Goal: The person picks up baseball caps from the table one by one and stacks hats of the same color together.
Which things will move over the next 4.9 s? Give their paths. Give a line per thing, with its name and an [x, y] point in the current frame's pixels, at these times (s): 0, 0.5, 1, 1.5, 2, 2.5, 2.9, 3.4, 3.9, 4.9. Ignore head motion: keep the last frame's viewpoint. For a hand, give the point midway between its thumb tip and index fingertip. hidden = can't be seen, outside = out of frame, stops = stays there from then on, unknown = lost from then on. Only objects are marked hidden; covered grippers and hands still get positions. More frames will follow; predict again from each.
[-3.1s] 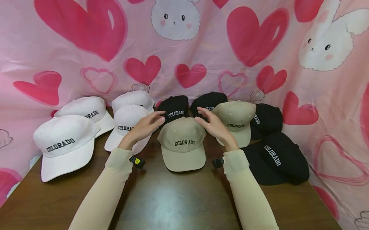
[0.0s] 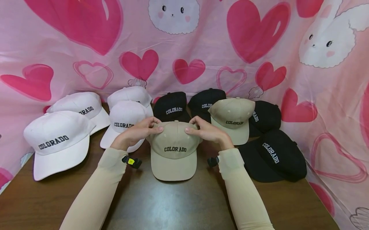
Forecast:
beige baseball cap: [233, 118] [233, 118] [233, 118] [233, 118] [233, 118] [230, 120] [229, 120] [226, 128] [224, 128] [221, 114]
left hand: [161, 127] [161, 125] [160, 123] [159, 118] [165, 116] [175, 119] [181, 121] [183, 123] [181, 122] [170, 113]
right hand: [188, 128] [187, 125] [188, 122] [210, 108] [244, 99] [249, 101] [249, 103] [244, 111] [239, 112] [244, 99]

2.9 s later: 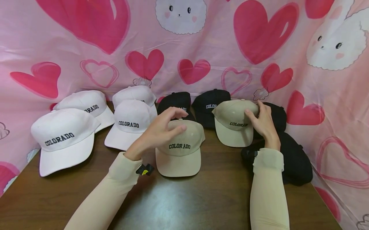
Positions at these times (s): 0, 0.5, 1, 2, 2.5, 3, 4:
beige baseball cap: [235, 121] [232, 129] [231, 129] [229, 115] [219, 118] [197, 128] [182, 140]
left hand: [186, 121] [188, 123] [186, 122] [176, 112] [172, 108] [170, 105] [174, 117]
right hand: [255, 104] [249, 112] [245, 113] [250, 100] [239, 101] [214, 109] [196, 120]

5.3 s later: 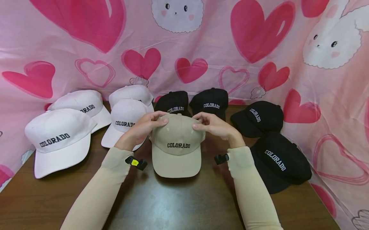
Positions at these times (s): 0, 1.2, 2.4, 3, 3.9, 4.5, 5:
black baseball cap: [278, 162] [278, 162] [278, 162] [278, 162] [278, 162] [271, 160] [263, 153]
left hand: [168, 118] [167, 123] [166, 124] [164, 122] [177, 123] [180, 123] [182, 124]
right hand: [194, 124] [192, 125] [188, 124] [198, 115] [298, 139] [294, 149] [284, 136]

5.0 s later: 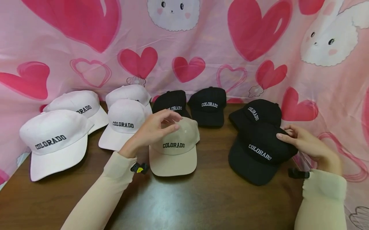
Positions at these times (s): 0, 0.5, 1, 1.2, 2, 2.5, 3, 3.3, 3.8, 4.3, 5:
black baseball cap: [261, 152] [256, 144] [241, 143] [239, 143] [233, 145] [234, 142] [233, 143] [233, 145] [231, 147] stops
left hand: [180, 124] [195, 119] [219, 116] [225, 118] [227, 125] [224, 117] [224, 118] [223, 121] [222, 123] [218, 122] [215, 122]
right hand: [282, 135] [269, 121] [259, 121] [255, 122] [251, 122] [257, 119] [252, 119] [249, 123] [246, 126] stops

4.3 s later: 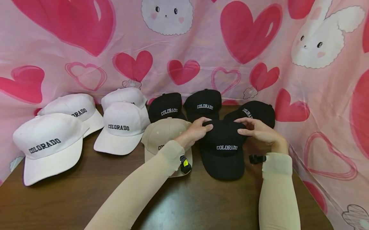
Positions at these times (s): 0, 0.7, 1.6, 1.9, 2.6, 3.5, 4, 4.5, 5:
black baseball cap: [254, 112] [254, 112] [254, 112] [254, 112] [254, 112] [246, 119] [245, 118] [242, 110] [241, 91]
left hand: [213, 124] [210, 124] [207, 117] [200, 117] [198, 121] [196, 124] [195, 124] [193, 123] [195, 118]
right hand: [239, 127] [238, 127] [250, 114] [257, 106] [264, 99] [268, 110] [266, 110] [267, 101] [274, 85]

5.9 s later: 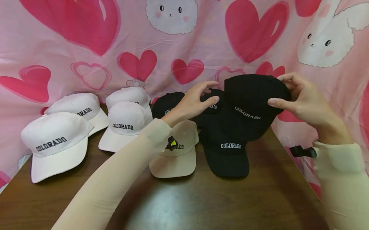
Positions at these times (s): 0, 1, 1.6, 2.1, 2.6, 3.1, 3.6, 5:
black baseball cap: [253, 106] [240, 130] [240, 135] [240, 136] [236, 140] [234, 144] [231, 147] [229, 149]
left hand: [219, 90] [233, 111] [234, 111] [231, 111] [228, 116] [225, 120] [223, 124] [219, 126]
right hand: [275, 93] [261, 113] [261, 113] [261, 111] [255, 118] [250, 122] [248, 126] [245, 130]

